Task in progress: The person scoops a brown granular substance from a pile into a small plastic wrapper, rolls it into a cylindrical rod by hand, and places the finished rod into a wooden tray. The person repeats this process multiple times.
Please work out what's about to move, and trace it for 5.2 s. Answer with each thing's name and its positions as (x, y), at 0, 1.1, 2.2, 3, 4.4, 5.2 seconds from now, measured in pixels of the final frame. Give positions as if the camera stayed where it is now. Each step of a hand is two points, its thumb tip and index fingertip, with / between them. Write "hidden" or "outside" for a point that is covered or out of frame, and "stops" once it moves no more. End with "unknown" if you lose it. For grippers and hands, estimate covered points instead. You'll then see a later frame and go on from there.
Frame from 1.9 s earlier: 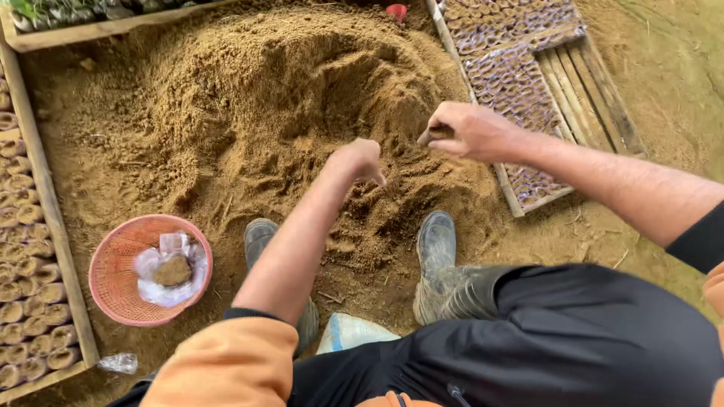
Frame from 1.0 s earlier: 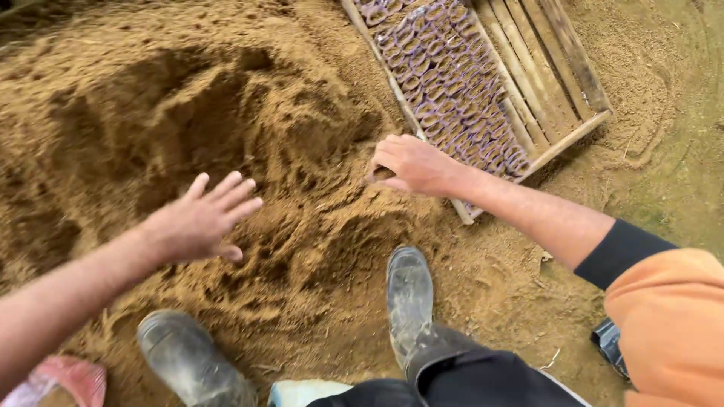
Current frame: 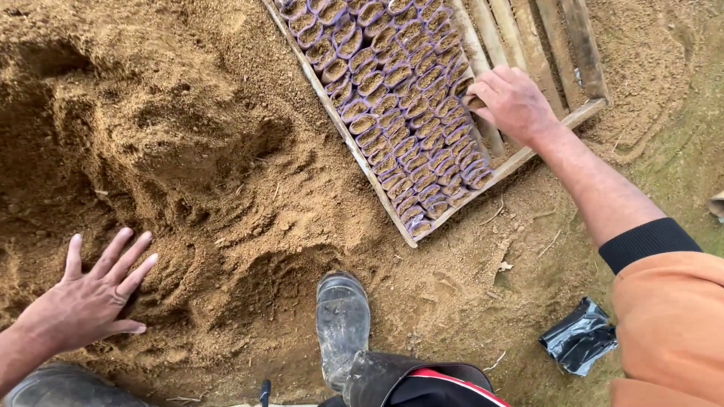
left hand: (145, 333)/(156, 256) (152, 334)/(165, 257) (157, 336)/(165, 260) (157, 334)/(166, 259) (87, 308)/(104, 288) (87, 319)/(104, 305)
right hand: (468, 108)/(472, 90) (477, 106)/(469, 71) (475, 97)/(477, 93) (475, 103)/(478, 93) (91, 326)/(70, 260) (74, 394)/(27, 343)

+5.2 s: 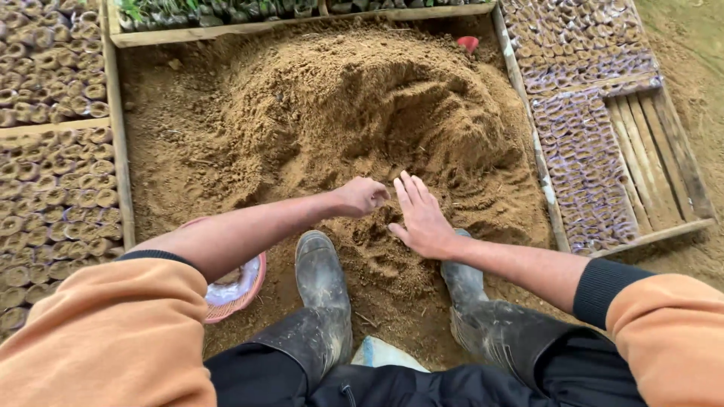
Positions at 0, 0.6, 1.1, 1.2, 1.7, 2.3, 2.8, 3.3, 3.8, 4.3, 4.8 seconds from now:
small clear plastic wrapper: hidden hidden hidden hidden hidden hidden hidden (209, 253) (309, 198) (388, 184) (385, 179)
left hand: (378, 203)/(385, 202) (379, 166)/(402, 184) (378, 144)/(387, 164) (369, 139)/(382, 158) (317, 122)/(327, 143) (225, 286)/(217, 277) (202, 274)/(205, 277) (211, 268)/(215, 264) (303, 200)/(303, 187) (378, 183)/(374, 166) (383, 185)/(382, 177)
right hand: (388, 225)/(395, 180) (363, 231)/(375, 192) (367, 214)/(381, 181) (366, 210)/(379, 178) (368, 203)/(379, 175) (365, 204)/(377, 174) (365, 203)/(377, 174) (364, 204)/(376, 174) (370, 189)/(364, 182) (398, 182)/(397, 183) (388, 181)/(387, 179)

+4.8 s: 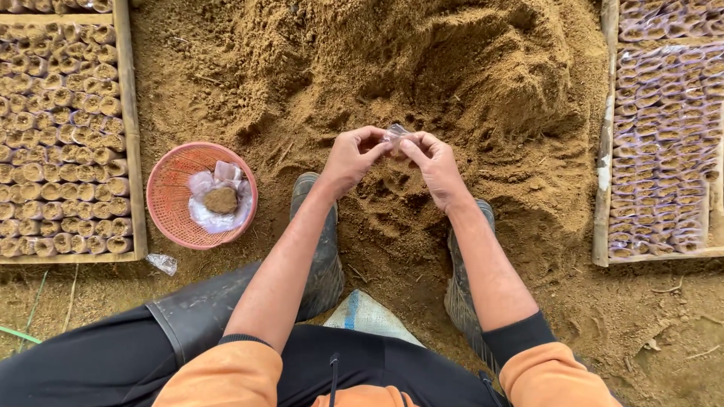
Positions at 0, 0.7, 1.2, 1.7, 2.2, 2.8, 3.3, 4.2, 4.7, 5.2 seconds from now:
small clear plastic wrapper: (395, 139) (417, 119) (420, 121) (414, 120) (407, 121) (399, 121) (412, 129) (393, 114) (399, 133) (403, 149)
left hand: (392, 146)/(393, 135) (388, 108)/(398, 107) (395, 109)/(401, 104) (376, 102)/(382, 94) (403, 118)/(394, 102) (401, 120)/(389, 101) (411, 128)/(406, 109) (390, 110)/(397, 85) (400, 118)/(420, 122) (397, 162)/(402, 162)
right hand: (398, 143)/(397, 139) (423, 123)/(424, 125) (424, 122)/(422, 127) (415, 120)/(416, 125) (408, 124)/(408, 127) (401, 126)/(401, 132) (413, 137)/(414, 140) (407, 178)/(427, 143) (412, 167)/(412, 148) (416, 155)/(405, 130)

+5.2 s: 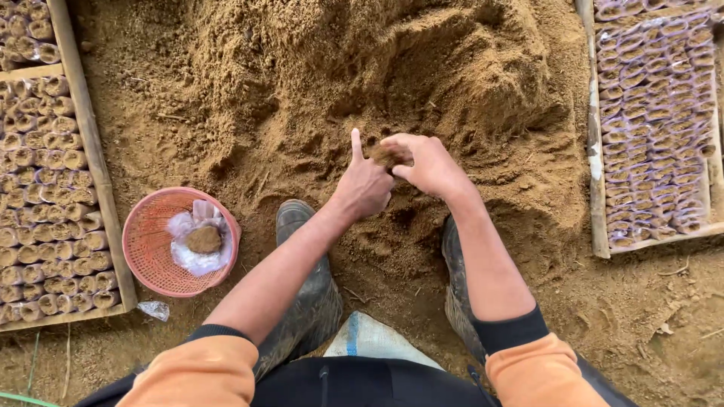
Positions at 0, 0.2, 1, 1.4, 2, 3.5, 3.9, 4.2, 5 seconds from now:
left hand: (377, 180)/(383, 178) (380, 179)/(384, 178) (380, 187)/(376, 187) (386, 187)/(381, 189) (382, 190)/(381, 189) (384, 177)/(382, 180) (387, 182)/(382, 189) (387, 182)/(383, 188) (393, 181)/(383, 189)
right hand: (394, 173)/(380, 149) (399, 180)/(374, 151) (403, 170)/(396, 153) (404, 195)/(372, 162) (410, 182)/(403, 160) (396, 183)/(374, 154) (407, 190)/(401, 145) (412, 180)/(403, 166) (403, 203)/(405, 157)

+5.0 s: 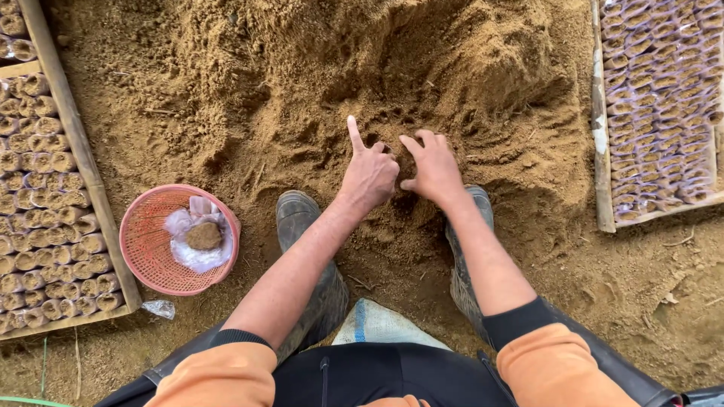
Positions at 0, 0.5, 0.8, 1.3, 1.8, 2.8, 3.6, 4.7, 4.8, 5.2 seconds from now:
small clear plastic wrapper: (387, 156) (389, 152) (391, 153) (389, 149) (393, 144) (393, 142) stops
left hand: (394, 166)/(384, 174) (394, 165)/(384, 175) (393, 163)/(385, 174) (402, 161)/(390, 167) (396, 153)/(390, 162) (401, 151)/(389, 161) (400, 158)/(391, 161) (395, 152)/(392, 157) (396, 152)/(394, 156) (395, 147)/(395, 151)
right hand: (404, 188)/(404, 141) (405, 177)/(381, 136) (407, 175)/(377, 131) (411, 156)/(406, 140) (415, 152)/(396, 115) (403, 166)/(402, 125) (412, 171)/(400, 121) (411, 159)/(406, 138) (413, 156)/(410, 138) (414, 174)/(389, 126)

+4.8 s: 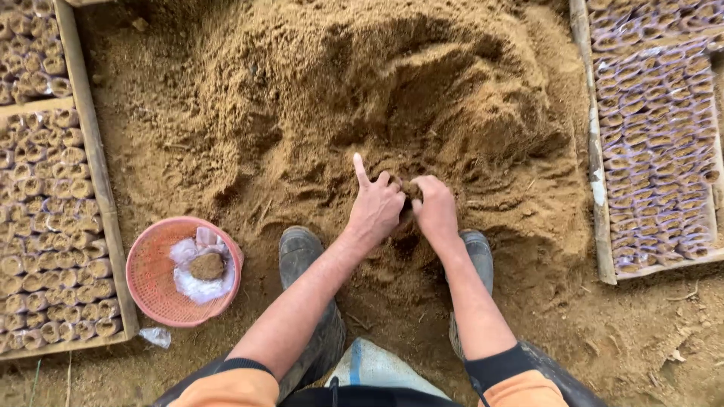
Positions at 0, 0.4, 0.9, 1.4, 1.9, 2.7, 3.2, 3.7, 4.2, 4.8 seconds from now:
small clear plastic wrapper: (396, 185) (392, 184) (396, 184) (395, 188) (394, 185) (386, 189) (394, 201) (392, 185) (395, 188) (399, 185)
left hand: (397, 197)/(395, 200) (396, 193)/(396, 196) (397, 200)/(392, 203) (396, 200)/(393, 201) (398, 205)/(389, 209) (392, 206)/(394, 197) (398, 219)/(398, 212) (371, 194)/(385, 159) (413, 206)/(414, 188) (415, 196)/(416, 177)
right hand: (414, 200)/(411, 183) (413, 220)/(390, 174) (396, 217)/(406, 178) (412, 210)/(388, 179) (402, 211)/(408, 184) (408, 216)/(387, 172) (402, 202)/(390, 186) (401, 193)/(398, 175) (412, 194)/(398, 173) (390, 192)/(397, 177)

